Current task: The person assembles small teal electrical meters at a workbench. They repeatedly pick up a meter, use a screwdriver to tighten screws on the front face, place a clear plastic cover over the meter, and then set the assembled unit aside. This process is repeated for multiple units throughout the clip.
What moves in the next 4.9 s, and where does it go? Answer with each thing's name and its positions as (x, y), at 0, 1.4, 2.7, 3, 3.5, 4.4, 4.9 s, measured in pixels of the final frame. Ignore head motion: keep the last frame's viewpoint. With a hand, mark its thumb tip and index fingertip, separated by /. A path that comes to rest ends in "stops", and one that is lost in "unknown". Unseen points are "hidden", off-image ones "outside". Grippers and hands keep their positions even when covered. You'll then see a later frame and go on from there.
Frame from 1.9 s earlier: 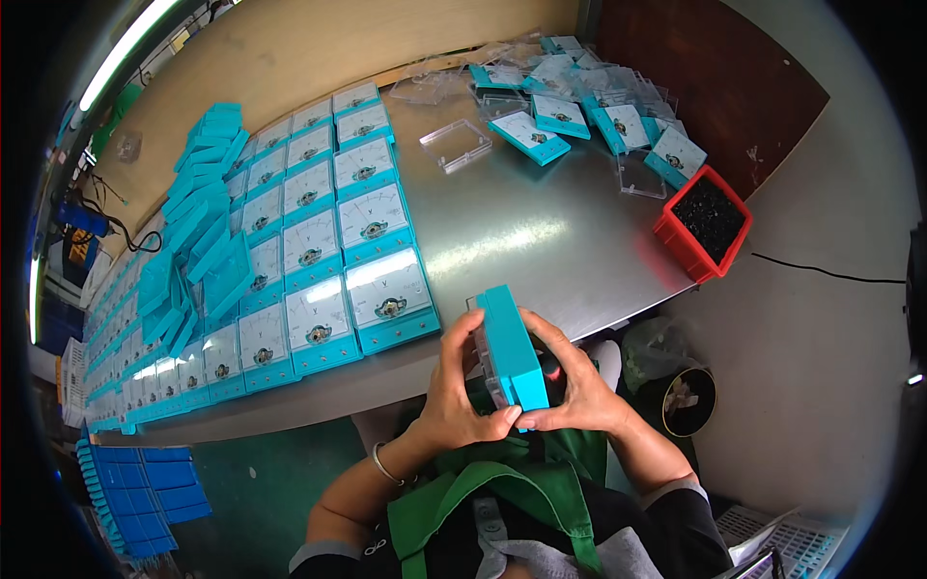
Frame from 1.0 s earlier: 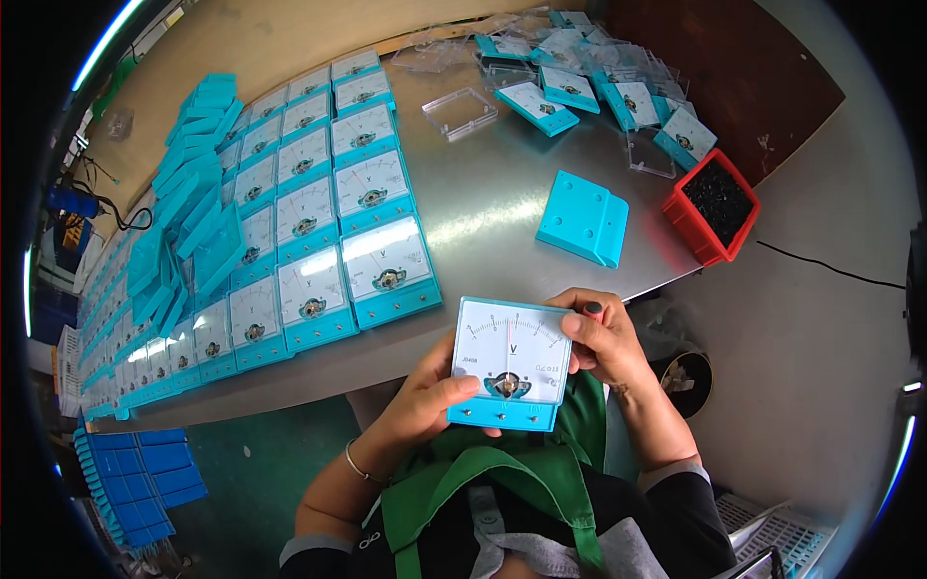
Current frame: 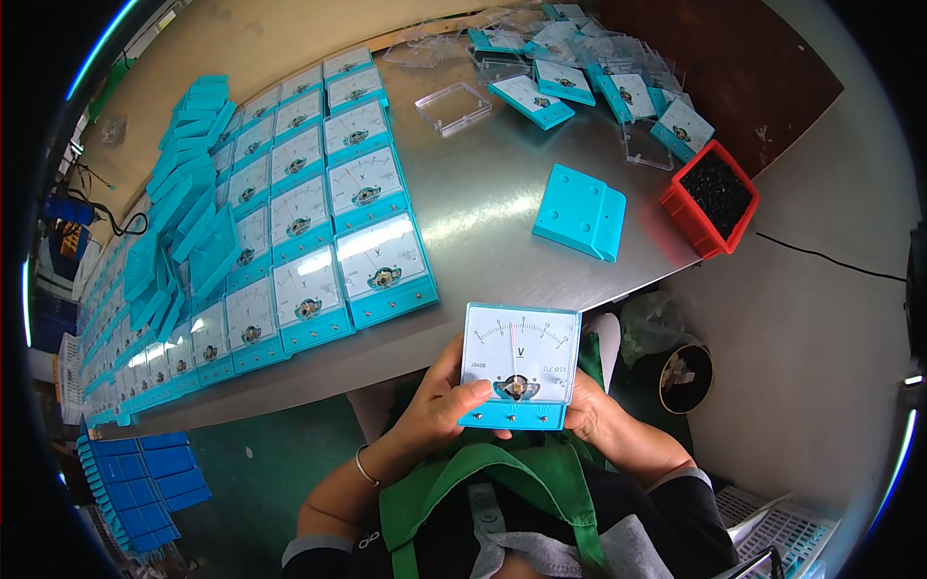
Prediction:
right hand: (526, 349)/(487, 357) (547, 381)/(532, 375) (523, 376)/(515, 353) (529, 372)/(507, 336) (533, 386)/(512, 342) (517, 396)/(526, 374) (514, 394)/(522, 372)

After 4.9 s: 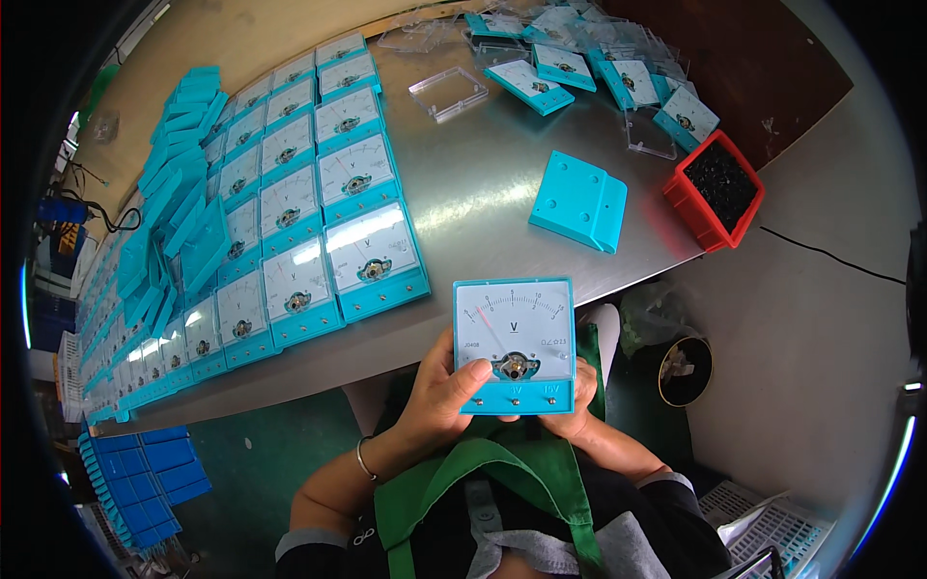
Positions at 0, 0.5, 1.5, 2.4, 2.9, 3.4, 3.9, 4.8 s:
teal voltmeter with white dial: (514, 346) (515, 345) (492, 340) (489, 341) (515, 301) (462, 341) (451, 344) (512, 255)
teal plastic back case: (578, 201) (578, 201) (578, 201) (578, 201) (578, 201) (572, 195) (505, 318) (540, 224)
red-handled screwdriver: hidden hidden (568, 361) (563, 357) (587, 361) hidden hidden hidden
left hand: (486, 365)/(495, 321) (488, 364)/(499, 323) (476, 354)/(478, 320) (473, 360)/(478, 320) (499, 368)/(413, 262) (470, 370)/(434, 253) (475, 366)/(439, 265) (542, 339)/(537, 231)
right hand: (509, 389)/(517, 367) (509, 388)/(526, 368) (544, 350)/(541, 336) (551, 353)/(538, 351) (538, 357)/(562, 342) (574, 231)/(582, 169) (533, 340)/(500, 285) (548, 282)/(560, 216)

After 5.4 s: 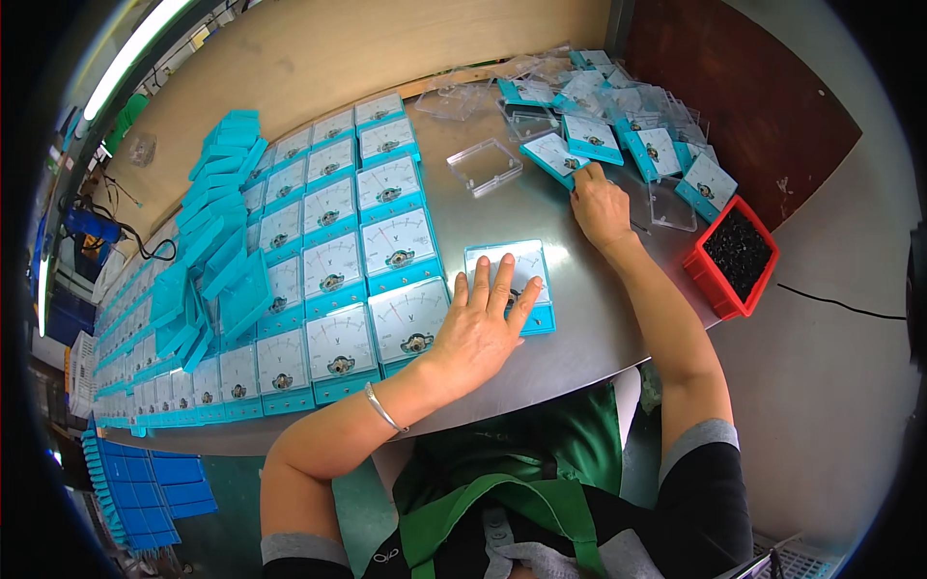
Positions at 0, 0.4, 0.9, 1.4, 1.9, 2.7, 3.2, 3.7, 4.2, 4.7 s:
teal voltmeter with white dial: (508, 285) (483, 248) (487, 257) stops
red-handled screwdriver: (632, 224) (656, 272) (631, 376) (572, 392) (586, 377) (591, 233) (703, 292) (665, 319) (621, 346) (588, 362)
teal voltmeter with white dial: (558, 159) (613, 238) (526, 381) (527, 392) (543, 408) (526, 390) (573, 416) (568, 415) (556, 420) (552, 418)
clear plastic cover: (484, 166) (484, 166) (484, 166) (484, 166) (484, 166) (534, 198) (570, 353) (570, 353) (570, 353) (548, 352)
left hand: (517, 340)/(535, 281) (525, 296)/(509, 221) (502, 376)/(523, 352) (521, 401)/(533, 376) (535, 425)/(538, 404) (522, 418)/(529, 390) (550, 439)/(566, 408) (550, 439)/(571, 393) (537, 440)/(555, 404) (539, 442)/(551, 411)
right hand: (575, 193)/(578, 176) (635, 257)/(641, 242) (606, 395)/(601, 366) (594, 373)/(584, 355) (604, 331)/(588, 330) (553, 219)/(548, 211) (682, 286)/(684, 281) (722, 256)/(722, 247) (610, 353)/(601, 343) (577, 374)/(575, 367)

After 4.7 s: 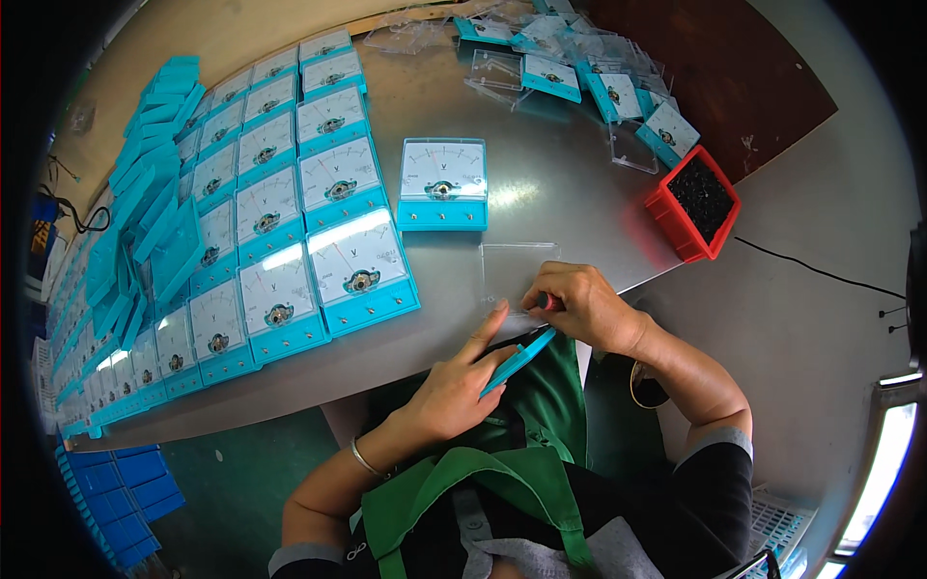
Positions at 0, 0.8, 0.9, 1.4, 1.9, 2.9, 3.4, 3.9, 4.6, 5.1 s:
red-handled screwdriver: (550, 301) (563, 279) (566, 277) (575, 242) (589, 275) (593, 259) (557, 315) (534, 333) stops
teal voltmeter with white dial: (517, 362) (523, 361) (523, 361) (516, 362) (515, 359) (454, 348) (463, 325) (472, 332) (482, 352) (427, 295)
clear plastic cover: (520, 279) (510, 270) (511, 273) (519, 279) (525, 278) (531, 277) (486, 296) (472, 315) hidden hidden
left hand: (501, 390)/(512, 355) (497, 389)/(514, 357) (498, 391)/(513, 360) (497, 390)/(506, 359) (497, 389)/(506, 355) (458, 380)/(452, 334) (403, 308)/(456, 302) (426, 331)/(468, 314) (472, 381)/(477, 339) (421, 358)/(352, 269)
right hand: (538, 314)/(537, 307) (534, 305)/(535, 302) (540, 304)/(542, 301) (535, 305)/(520, 280) (579, 242)/(568, 232) (559, 272)/(551, 225) (516, 365)/(508, 284) (505, 373)/(489, 306) (488, 383)/(477, 368) (484, 346)/(491, 319)

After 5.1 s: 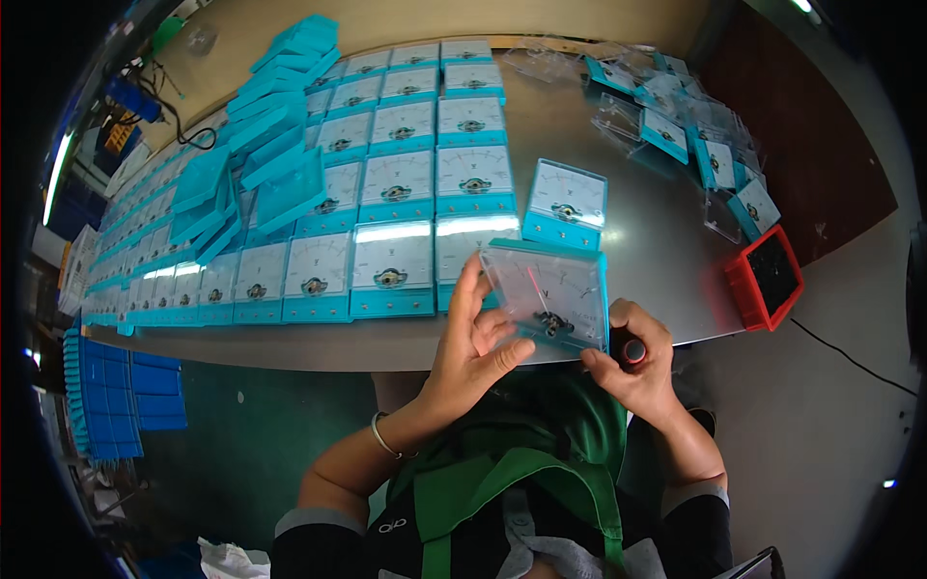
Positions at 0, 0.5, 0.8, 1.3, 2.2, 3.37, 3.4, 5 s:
teal voltmeter with white dial: (566, 206) (566, 206) (566, 206) (566, 206) (566, 206) (566, 206) (566, 206) (532, 60)
red-handled screwdriver: (632, 350) (513, 263) (439, 215) (695, 284) (613, 362) (641, 296) (641, 283) hidden
teal voltmeter with white dial: (547, 297) (420, 361) (453, 378) (550, 379) (532, 360) (584, 336) (584, 334) (550, 115)
teal plastic back case: (291, 190) (290, 190) (369, 182) (651, 278) (577, 350) hidden hidden hidden
left hand: (531, 348)/(481, 257) (420, 409)/(401, 285) (455, 425)/(444, 300) (545, 420)/(553, 305) (542, 395)/(519, 285) (569, 393)/(593, 335) (570, 390)/(592, 332) (547, 120)/(540, 87)
right hand: (582, 353)/(594, 331) (325, 215)/(324, 203) (421, 221)/(428, 200) (665, 281)/(691, 246) (600, 382)/(578, 309) (611, 293)/(619, 269) (608, 283)/(619, 255) (596, 84)/(582, 70)

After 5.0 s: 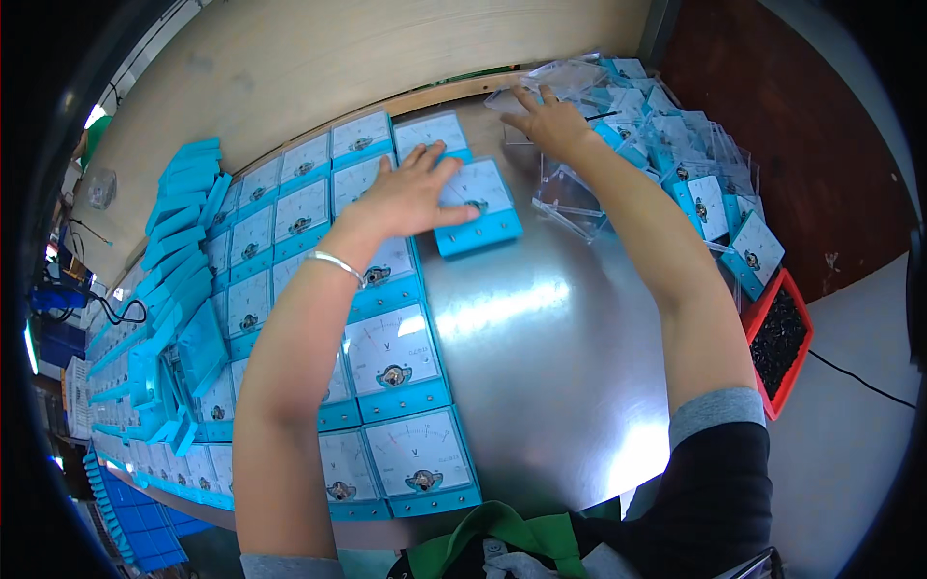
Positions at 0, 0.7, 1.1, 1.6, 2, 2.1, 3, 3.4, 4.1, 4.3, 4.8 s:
teal voltmeter with white dial: (430, 138) (418, 121) stops
red-handled screwdriver: hidden hidden (699, 212) (660, 509) (615, 537) (608, 548) (606, 422) (602, 379) (767, 328) (749, 373) (584, 478)
teal voltmeter with white dial: (472, 207) (446, 167) (439, 176) stops
teal voltmeter with white dial: hidden (567, 111) (652, 197) (554, 578) outside outside (567, 542) (598, 561) (581, 558) (566, 566) (560, 554)
clear plastic cover: (569, 188) (569, 188) (569, 188) (569, 188) (569, 188) (569, 188) (559, 188) (579, 429) (567, 452) (554, 461) (554, 459)
left hand: (469, 216)/(454, 163) (446, 206)/(450, 161) (475, 227)/(488, 204) (527, 493)/(533, 454) (535, 529)/(543, 488) (537, 531)/(544, 492) (550, 530)/(556, 503) (568, 539)/(584, 514) (545, 542)/(573, 518) (535, 544)/(562, 522) (541, 541)/(556, 516)
right hand: (527, 129)/(504, 115) (563, 130)/(559, 126) (665, 209)/(668, 190) (652, 516)/(648, 487) (642, 532)/(630, 503) (626, 549)/(615, 519) (590, 210)/(586, 195) (599, 383)/(592, 370) (764, 339)/(762, 330) (733, 376)/(732, 365) (580, 481)/(574, 477)

